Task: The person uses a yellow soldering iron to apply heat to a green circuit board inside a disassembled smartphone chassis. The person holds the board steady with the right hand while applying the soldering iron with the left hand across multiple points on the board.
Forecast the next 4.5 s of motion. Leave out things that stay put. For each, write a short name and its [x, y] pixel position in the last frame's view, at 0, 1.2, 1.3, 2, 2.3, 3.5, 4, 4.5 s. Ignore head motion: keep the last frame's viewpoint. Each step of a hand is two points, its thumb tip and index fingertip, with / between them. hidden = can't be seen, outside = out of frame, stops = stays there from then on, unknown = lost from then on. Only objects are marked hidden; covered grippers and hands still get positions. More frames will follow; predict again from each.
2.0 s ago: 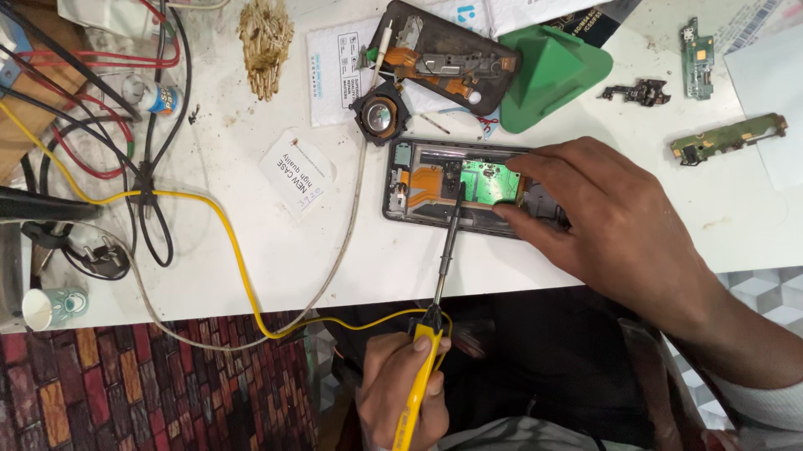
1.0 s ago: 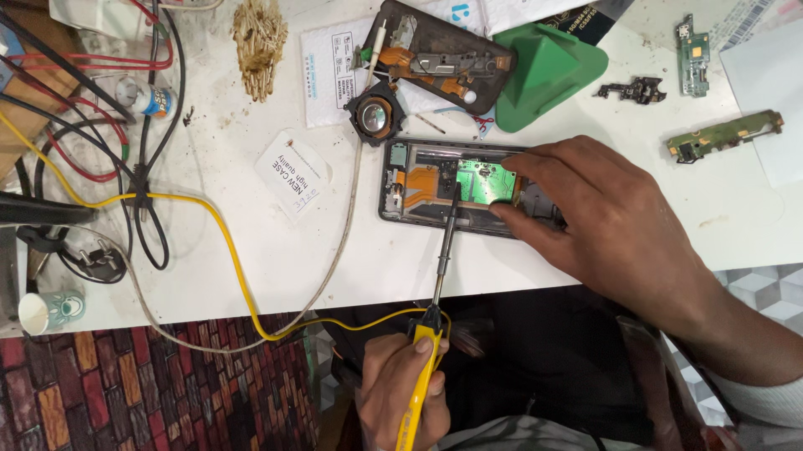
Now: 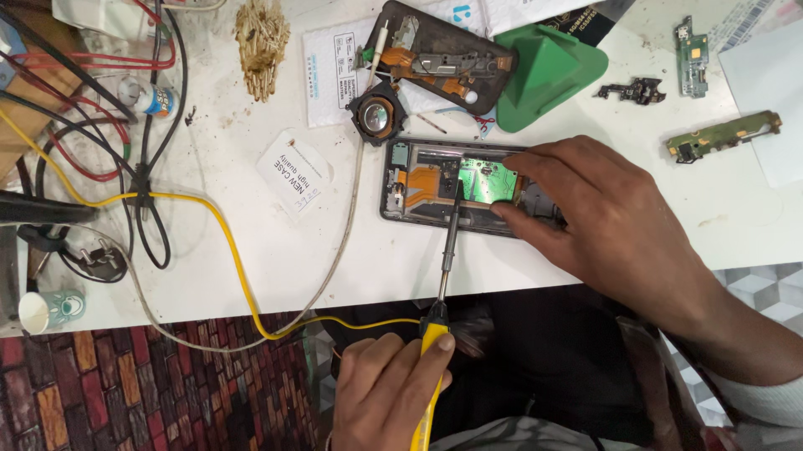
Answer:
yellow soldering iron: [434, 336] [428, 335] [428, 336] [424, 333] [423, 333] [380, 323] [404, 336] [411, 331]
left hand: [450, 369]/[446, 335] [442, 356]/[432, 332] [443, 357]/[433, 333] [436, 352]/[430, 329] [436, 356]/[426, 327] [371, 350]/[358, 309] [408, 368]/[388, 323] [418, 351]/[400, 321]

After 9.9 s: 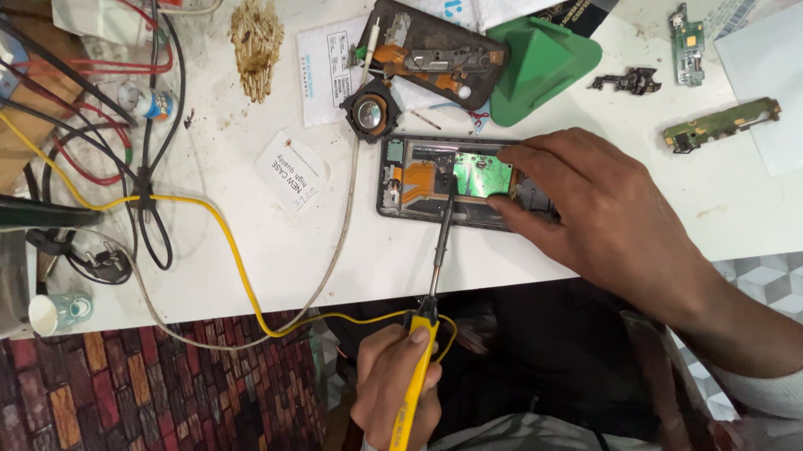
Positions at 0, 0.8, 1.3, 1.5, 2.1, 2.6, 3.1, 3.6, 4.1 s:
yellow soldering iron: [423, 331] [409, 340] [237, 235] [215, 190] [223, 164] [239, 240] [408, 325] [423, 324] [428, 323]
bright green circuit board: [483, 177] [481, 174] [467, 173] [467, 174] stops
left hand: [430, 342]/[419, 324] [419, 366]/[406, 339] [255, 251]/[225, 227] [227, 204]/[199, 175] [238, 179]/[215, 149] [245, 268]/[227, 239] [417, 354]/[397, 320] [437, 349]/[418, 318] [441, 352]/[424, 319]

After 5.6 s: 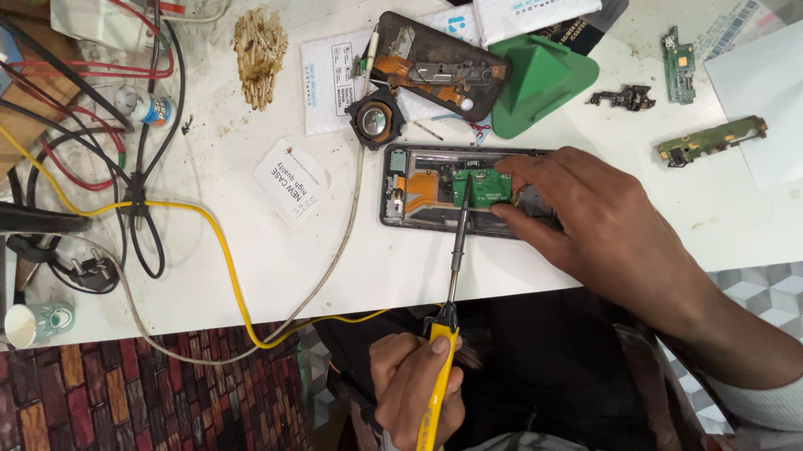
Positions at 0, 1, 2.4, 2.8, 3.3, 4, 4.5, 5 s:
left hand: [459, 362]/[443, 334] [468, 354]/[462, 335] [462, 350]/[448, 331] [469, 358]/[462, 333] [477, 357]/[461, 330] [449, 350]/[443, 333] [449, 339]/[449, 326] [451, 341]/[452, 324]

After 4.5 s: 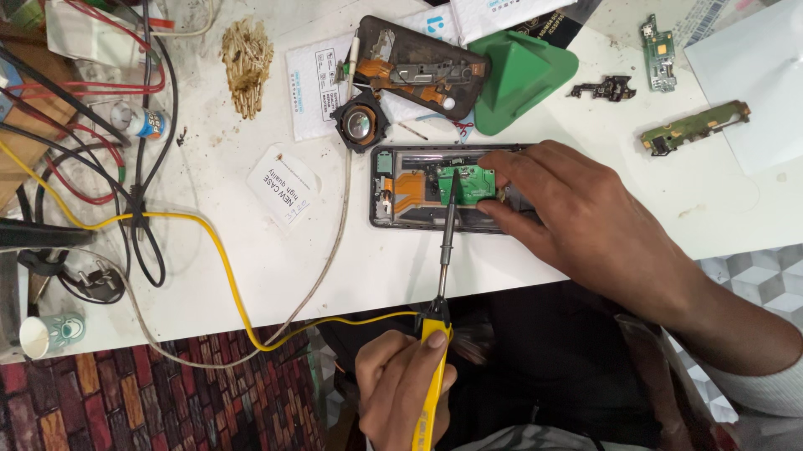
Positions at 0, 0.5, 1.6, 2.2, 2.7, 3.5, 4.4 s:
yellow soldering iron: [434, 333] [438, 331] [431, 331] [424, 329] [424, 328] [430, 326] [301, 305]
left hand: [439, 339]/[437, 326] [442, 340]/[440, 324] [445, 348]/[435, 322] [436, 340]/[422, 320] [437, 342]/[422, 320] [439, 344]/[431, 318] [309, 328]/[286, 296]

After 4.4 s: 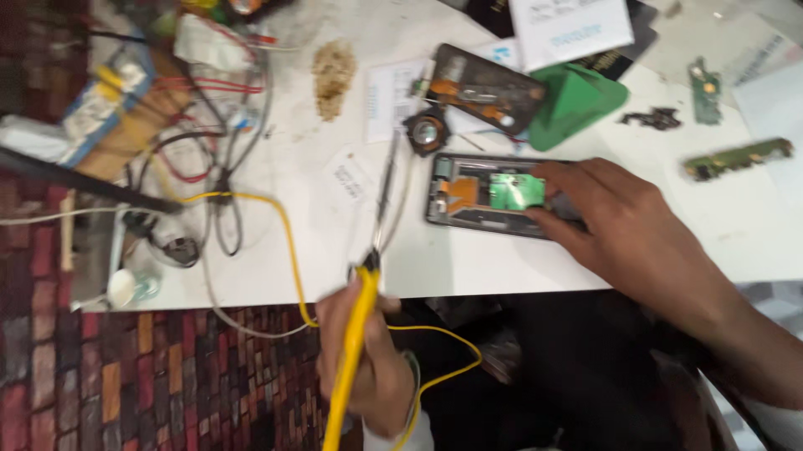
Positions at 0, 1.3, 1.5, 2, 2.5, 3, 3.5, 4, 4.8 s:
yellow soldering iron: [366, 286] [316, 186] [355, 264] [469, 323] [481, 320] [489, 318] [504, 292] [505, 258] [507, 278]
bright green circuit board: [517, 192] [518, 194] [516, 195] [525, 191] [526, 188] [528, 186] [548, 172] [575, 174] [563, 163]
left hand: [371, 306]/[355, 277] [327, 202]/[311, 170] [360, 283]/[348, 260] [483, 343]/[467, 319] [494, 340]/[481, 315] [504, 334]/[493, 314] [513, 330]/[509, 292] [508, 288]/[509, 261] [506, 310]/[508, 280]
right hand: [538, 220]/[543, 172] [537, 223]/[542, 173] [532, 225]/[538, 172] [537, 220]/[541, 168] [543, 216]/[547, 166] [545, 214]/[551, 162] [562, 202]/[566, 157] [590, 200]/[601, 149] [578, 195]/[587, 145]

